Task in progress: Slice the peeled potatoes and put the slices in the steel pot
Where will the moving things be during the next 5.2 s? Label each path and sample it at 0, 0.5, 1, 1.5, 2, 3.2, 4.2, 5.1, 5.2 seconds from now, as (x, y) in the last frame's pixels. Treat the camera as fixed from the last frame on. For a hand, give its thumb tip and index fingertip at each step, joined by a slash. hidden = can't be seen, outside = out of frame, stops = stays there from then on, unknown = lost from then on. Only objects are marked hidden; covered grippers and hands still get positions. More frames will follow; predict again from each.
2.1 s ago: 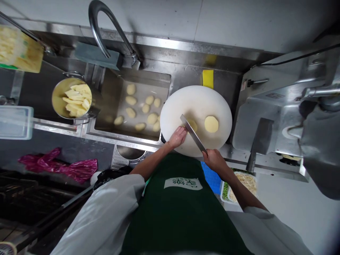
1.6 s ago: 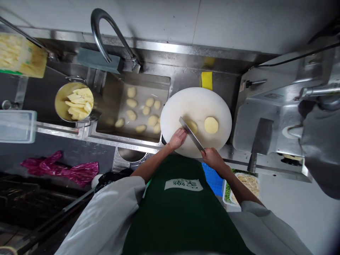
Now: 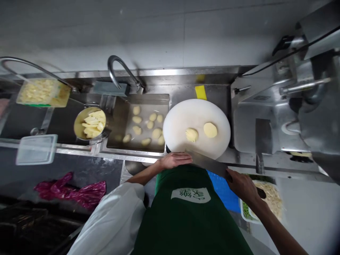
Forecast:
steel cleaver with black handle: (211, 165) (212, 165) (213, 164) (205, 147) (200, 143) (191, 151) (197, 146) (191, 144) (192, 144)
sliced peeled potato half: (192, 135) (192, 135) (192, 135) (193, 141) (193, 143) (195, 139) stops
round peeled potato half: (210, 130) (210, 130) (210, 130) (210, 130) (210, 130) hidden (183, 141) stops
small potato end slice: (132, 139) (88, 129) hidden hidden hidden hidden hidden hidden hidden
left hand: (185, 164)/(194, 163) (96, 129)/(94, 124) (182, 136)/(192, 131) (191, 146)/(193, 136) (192, 142)/(194, 141) unknown

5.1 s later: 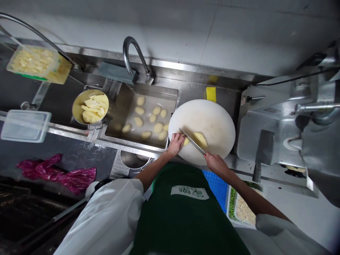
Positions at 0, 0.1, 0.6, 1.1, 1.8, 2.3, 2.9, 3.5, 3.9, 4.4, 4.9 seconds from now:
steel cleaver with black handle: (195, 143) (196, 143) (193, 142) (191, 142) (190, 143) (192, 145) (189, 144) (188, 143) (189, 144) (187, 143) (185, 142)
left hand: (185, 139)/(187, 137) (185, 139)/(187, 137) (184, 140)/(185, 138) (183, 141)/(185, 138) (182, 142)/(185, 139) (181, 142)/(184, 140) (180, 143)/(182, 140) stops
right hand: (206, 156)/(208, 159) (205, 156)/(207, 158) (204, 156)/(206, 158) (203, 156)/(205, 158) (201, 157)/(205, 159) (201, 157)/(203, 159) (199, 157)/(202, 159) (198, 157)/(201, 159) (198, 157)/(202, 159) (197, 156)/(200, 159) (196, 156)/(199, 158)

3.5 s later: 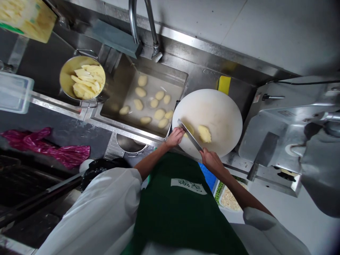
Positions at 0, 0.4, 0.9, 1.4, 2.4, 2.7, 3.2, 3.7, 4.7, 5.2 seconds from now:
steel cleaver with black handle: (192, 137) (192, 138) (191, 137) (189, 136) (190, 137) (188, 137) (206, 148) (200, 146) (195, 146) (210, 154)
round peeled potato half: (188, 129) (188, 129) (188, 130) (187, 130) (188, 130) (187, 130) (188, 131) (189, 136) (190, 134) (198, 136)
left hand: (183, 136)/(186, 133) (183, 136)/(186, 133) (183, 138)/(186, 135) (183, 138)/(186, 135) (182, 138)/(185, 135) (182, 138)/(184, 136) (184, 135)/(191, 128) (187, 140)/(189, 131) (186, 137)/(187, 135) (201, 157)/(210, 150)
right hand: (201, 153)/(203, 155) (201, 153)/(203, 155) (200, 152)/(202, 155) (198, 151)/(201, 154) (199, 152)/(202, 155) (197, 152)/(200, 154) (213, 166)/(214, 167) (209, 166)/(208, 167) (204, 165)/(204, 167) (222, 169)/(224, 166)

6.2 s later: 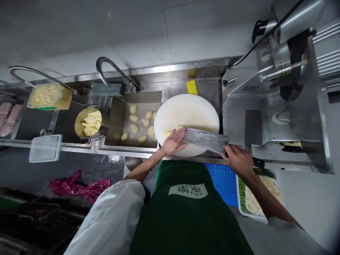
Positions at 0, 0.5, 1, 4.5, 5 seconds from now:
steel cleaver with black handle: (207, 140) (210, 138) (189, 137) hidden (177, 127)
round peeled potato half: (170, 134) (179, 134) (181, 131) hidden hidden
left hand: (186, 146)/(187, 132) (187, 136)/(180, 125) (190, 135)/(184, 125) (149, 116)/(151, 118) (157, 128)/(159, 119)
right hand: (224, 155)/(223, 149) (212, 150)/(216, 153) (190, 149)/(193, 151) unknown

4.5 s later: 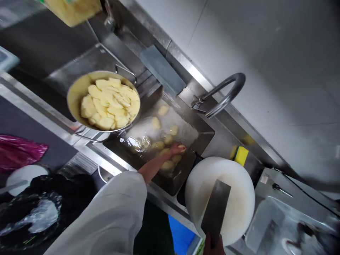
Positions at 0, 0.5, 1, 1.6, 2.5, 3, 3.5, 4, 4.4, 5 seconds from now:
steel cleaver with black handle: hidden (227, 209) (227, 223) (224, 217) (229, 199) (232, 196) (232, 215) (230, 221) (228, 219) (231, 221)
oblong peeled potato: (181, 148) (225, 209) (227, 211) (225, 213) (241, 224) (243, 225) (245, 227) (230, 216) (230, 215) (227, 213)
oblong cut potato half: hidden hidden hidden hidden (232, 205) (233, 207) (247, 202) stops
left hand: (184, 146)/(183, 146) (216, 208)/(227, 203) (220, 211)/(220, 206) (220, 211)/(221, 207) (239, 220)/(240, 216) (237, 216)/(237, 215) (269, 214)/(262, 210) (229, 212)/(226, 208) (230, 211)/(225, 208) (226, 209)/(224, 206)

